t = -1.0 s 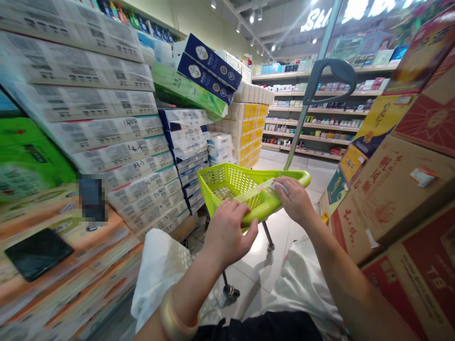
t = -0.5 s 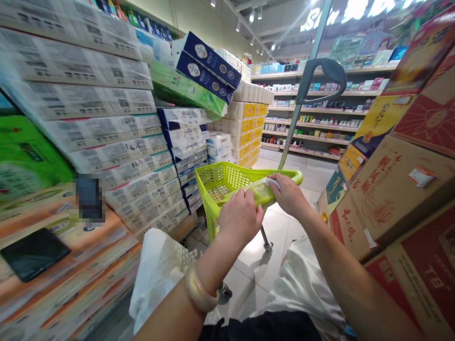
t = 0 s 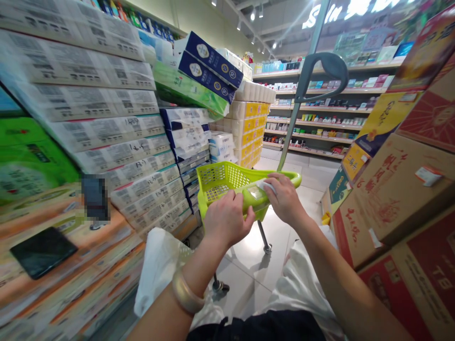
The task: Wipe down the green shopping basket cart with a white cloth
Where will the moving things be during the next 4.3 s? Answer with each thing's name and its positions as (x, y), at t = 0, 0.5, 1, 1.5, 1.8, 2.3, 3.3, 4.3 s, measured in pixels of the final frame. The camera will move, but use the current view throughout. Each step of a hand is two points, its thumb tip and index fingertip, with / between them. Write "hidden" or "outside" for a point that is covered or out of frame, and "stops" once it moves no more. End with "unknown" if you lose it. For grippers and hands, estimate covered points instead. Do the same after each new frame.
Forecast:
green shopping basket cart: (238, 186) (237, 191) (236, 193) (238, 194) (240, 193) (243, 193) stops
white cloth: (267, 188) (251, 196) (243, 200) (248, 201) (244, 202) (248, 202) (263, 199) (254, 197)
left hand: (249, 207)/(241, 206) (238, 214)/(231, 214) (234, 218)/(227, 219) (232, 222)/(226, 224) (231, 218)/(226, 221) (234, 215)/(230, 219) stops
right hand: (265, 187)/(261, 184) (253, 199)/(247, 194) (247, 203)/(240, 200) (251, 202)/(245, 203) (247, 205)/(242, 202) (252, 204)/(247, 201) (261, 197)/(256, 196) (253, 191)/(251, 196)

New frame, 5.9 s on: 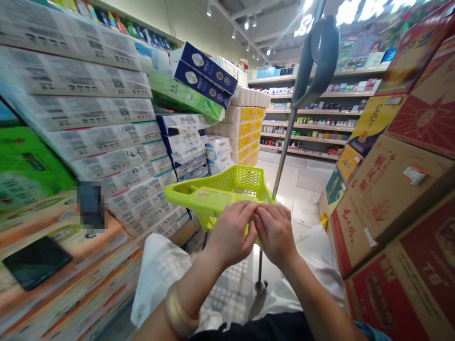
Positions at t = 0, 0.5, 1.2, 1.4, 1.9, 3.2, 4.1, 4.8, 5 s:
green shopping basket cart: (231, 196) (231, 196) (225, 191) (218, 192) (218, 205) (215, 208) (191, 224) (190, 230) (190, 229)
white cloth: (271, 205) (259, 209) (260, 193) (257, 177) (241, 155) (222, 173) (92, 10) (109, 59) (138, 59)
left hand: (252, 222)/(259, 207) (247, 223)/(254, 207) (242, 206)/(244, 185) (242, 198)/(238, 169) (230, 191)/(224, 162) (213, 198)/(214, 167) (161, 125)/(159, 78) (127, 108)/(135, 76) (131, 97)/(136, 56)
right hand: (256, 216)/(250, 211) (270, 213)/(261, 210) (266, 176)/(258, 179) (257, 161)/(247, 167) (243, 144)/(232, 144) (214, 174)/(215, 164) (88, 17)/(60, 6) (123, 85)/(49, 48) unknown

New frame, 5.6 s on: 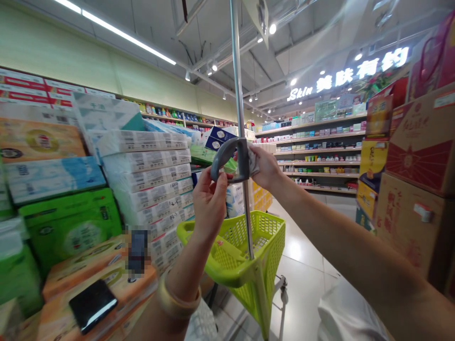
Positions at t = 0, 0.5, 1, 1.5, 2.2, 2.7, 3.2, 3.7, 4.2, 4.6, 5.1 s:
green shopping basket cart: (242, 246) (240, 246) (245, 239) (250, 235) (252, 238) (254, 239) (254, 237) (254, 238) (256, 239) stops
white cloth: (252, 161) (247, 201) (245, 247) (248, 254) (249, 259) (243, 258) (245, 261) (248, 258) stops
left hand: (227, 173)/(225, 170) (216, 173)/(216, 170) (239, 222)/(232, 211) (251, 236)/(246, 232) (247, 243)/(242, 237) (246, 244)/(241, 238) (247, 244)/(241, 238) (243, 247)/(238, 240) (241, 249)/(236, 242) stops
right hand: (250, 146)/(243, 150) (241, 185)/(235, 192) (241, 240)/(237, 247) (247, 257)/(241, 253) (253, 260)/(248, 261) (242, 264)/(236, 260) (245, 266)/(238, 259) (246, 263)/(241, 261) (242, 266)/(237, 267) stops

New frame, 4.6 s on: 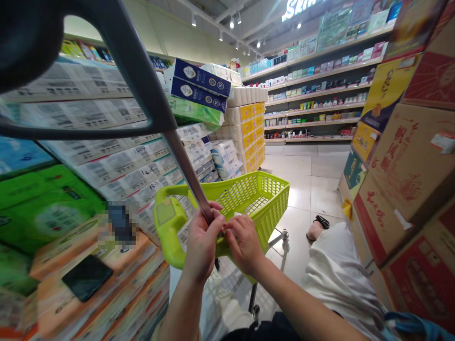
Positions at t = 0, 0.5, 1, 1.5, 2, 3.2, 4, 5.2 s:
green shopping basket cart: (242, 202) (243, 203) (242, 204) (244, 203) (249, 203) (248, 208) (247, 210) (244, 211)
white cloth: (236, 217) (237, 218) (243, 216) (249, 215) (254, 215) (251, 221) (233, 224) (253, 219)
left hand: (225, 216)/(217, 207) (225, 217)/(218, 209) (230, 212)/(223, 207) (236, 210)/(230, 204) (230, 209)/(224, 202) (225, 236)/(225, 215) (223, 233)/(224, 221) (221, 233)/(222, 220)
right hand: (230, 228)/(224, 231) (231, 228)/(226, 231) (232, 228)/(227, 230) (246, 221)/(241, 220) (252, 219)/(247, 218) (246, 221)/(243, 218) (231, 226)/(228, 220) (250, 220)/(247, 216)

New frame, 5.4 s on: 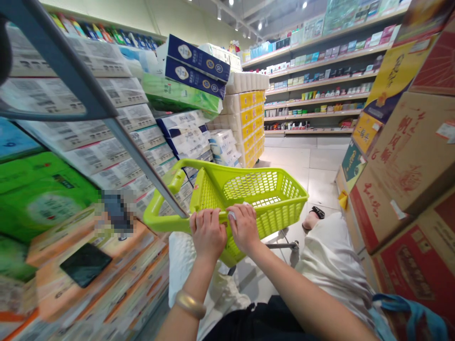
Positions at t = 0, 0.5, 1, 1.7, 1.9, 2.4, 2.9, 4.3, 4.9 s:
white cloth: (233, 215) (264, 207) (246, 215) (235, 215) (249, 213) (240, 213) (261, 208) (246, 214) (243, 215)
left hand: (218, 222)/(219, 210) (218, 222)/(220, 210) (214, 222)/(216, 211) (222, 222)/(222, 210) (223, 222)/(223, 210) (223, 222)/(225, 209) (224, 221)/(225, 209) (236, 222)/(236, 210) (237, 222)/(238, 209)
right hand: (232, 216)/(226, 211) (260, 209)/(257, 204) (246, 214)/(241, 209) (234, 214)/(229, 210) (248, 213)/(244, 207) (240, 213)/(236, 208) (258, 208)/(254, 203) (245, 215)/(240, 208) (241, 216)/(236, 208)

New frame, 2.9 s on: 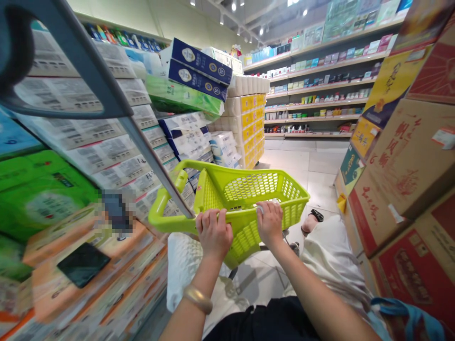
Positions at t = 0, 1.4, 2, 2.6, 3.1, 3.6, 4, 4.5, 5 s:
white cloth: (261, 209) (246, 216) (243, 216) (215, 220) (225, 215) (217, 221) (232, 217) (237, 214) (234, 216)
left hand: (224, 223)/(226, 210) (236, 223)/(236, 211) (238, 224)/(238, 211) (216, 226)/(198, 209) (217, 227)/(217, 217) (216, 229)/(211, 213) (214, 235)/(212, 215) (231, 224)/(232, 207) (230, 226)/(229, 212)
right hand: (258, 210)/(254, 205) (246, 217)/(240, 210) (242, 217)/(237, 210) (218, 223)/(216, 201) (217, 224)/(213, 224) (218, 227)/(214, 218) (233, 218)/(229, 212) (236, 215)/(231, 209) (237, 218)/(233, 209)

